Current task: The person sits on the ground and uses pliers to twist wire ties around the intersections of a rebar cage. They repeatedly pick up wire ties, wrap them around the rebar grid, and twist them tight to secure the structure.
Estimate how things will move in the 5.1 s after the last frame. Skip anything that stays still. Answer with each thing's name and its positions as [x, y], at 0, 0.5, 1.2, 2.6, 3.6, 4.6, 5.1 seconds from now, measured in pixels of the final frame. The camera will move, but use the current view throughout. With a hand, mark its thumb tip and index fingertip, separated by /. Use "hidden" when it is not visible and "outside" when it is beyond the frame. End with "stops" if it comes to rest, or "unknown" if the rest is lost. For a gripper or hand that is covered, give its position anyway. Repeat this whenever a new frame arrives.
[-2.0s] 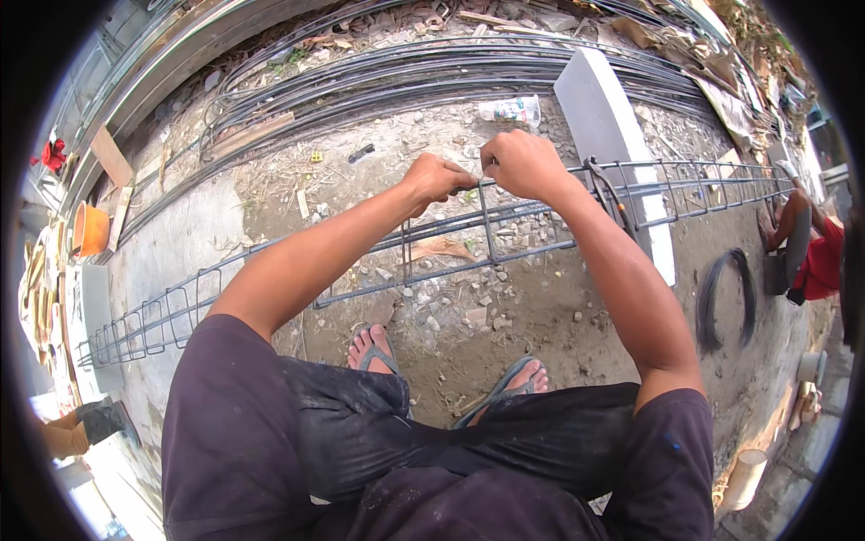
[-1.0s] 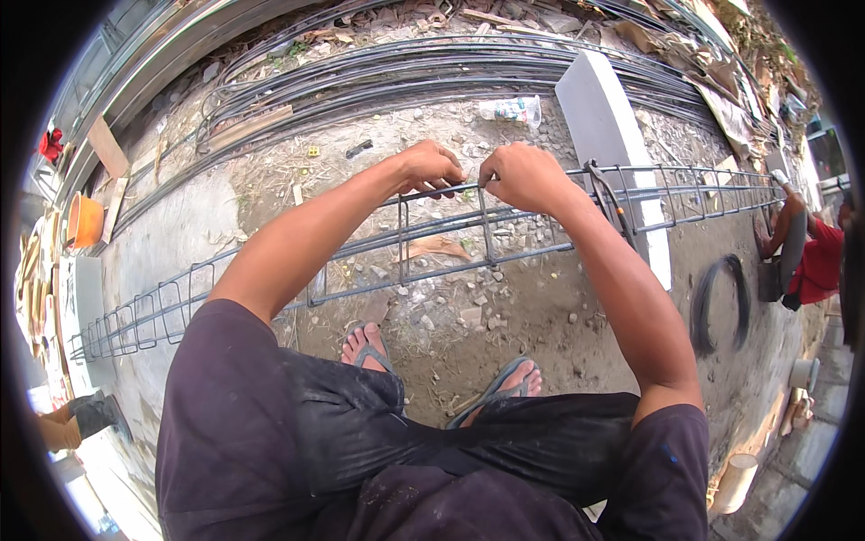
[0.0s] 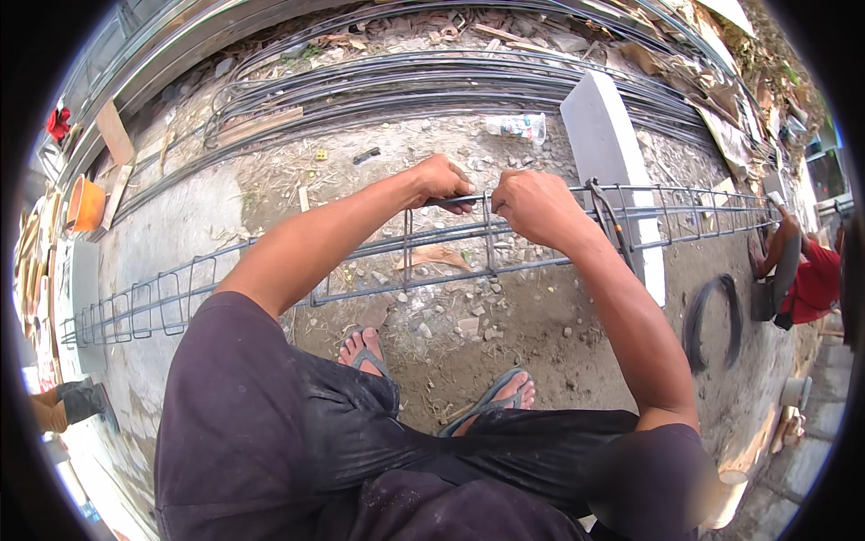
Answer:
thin wire tie: [484, 197] [487, 199] [484, 198] [488, 200] [485, 191] [477, 177] [479, 192]
right hand: [508, 205]/[499, 209] [520, 214]/[506, 218] [485, 231]/[508, 218] [510, 226]/[512, 232] [509, 192]/[508, 196] [495, 164]/[494, 160] [492, 204]/[491, 201]

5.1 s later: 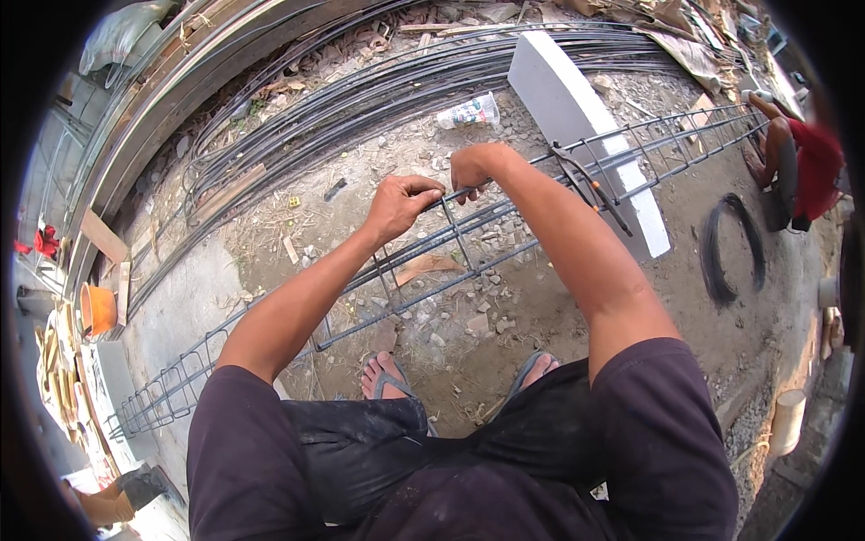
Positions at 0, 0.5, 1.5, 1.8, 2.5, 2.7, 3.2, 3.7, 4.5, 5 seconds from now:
pliers with orange and black handles: [585, 184] [585, 184] [585, 184] [585, 184] [585, 184] [585, 184] [585, 184] [583, 187] [457, 259] [466, 257]
left hand: [439, 191]/[441, 189] [447, 194]/[448, 197] [441, 190]/[443, 191] [444, 190]/[445, 191] [440, 216]/[450, 193] [440, 216]/[448, 196] [442, 212]/[446, 194] [441, 210]/[447, 193] [453, 210]/[455, 195] [450, 209]/[451, 197]
right hand: [464, 202]/[464, 199] [455, 244]/[470, 198] [473, 210]/[473, 206] [469, 207]/[471, 210] [443, 175]/[444, 176] [455, 175]/[457, 172] [454, 120]/[461, 107] [588, 209]/[597, 183] [488, 270]/[490, 270] [492, 267]/[494, 268]

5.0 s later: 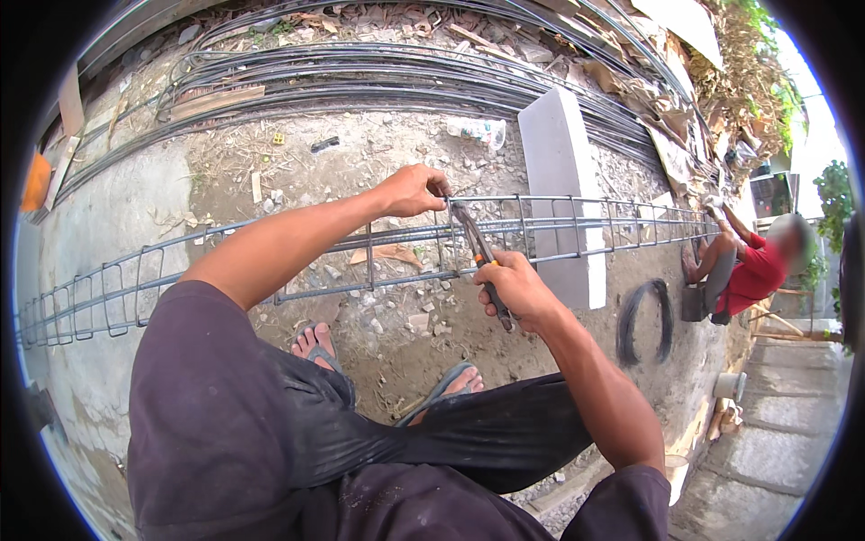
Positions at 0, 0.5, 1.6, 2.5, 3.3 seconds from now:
pliers with orange and black handles: [481, 257] [520, 223] [464, 156] [480, 174] [460, 171]
left hand: [444, 206]/[445, 196] [439, 211]/[443, 197] [428, 204]/[429, 207] stops
right hand: [478, 272]/[478, 274] [522, 241]/[522, 236] [519, 150]/[504, 138] [532, 178]/[530, 156] [515, 162]/[504, 152]

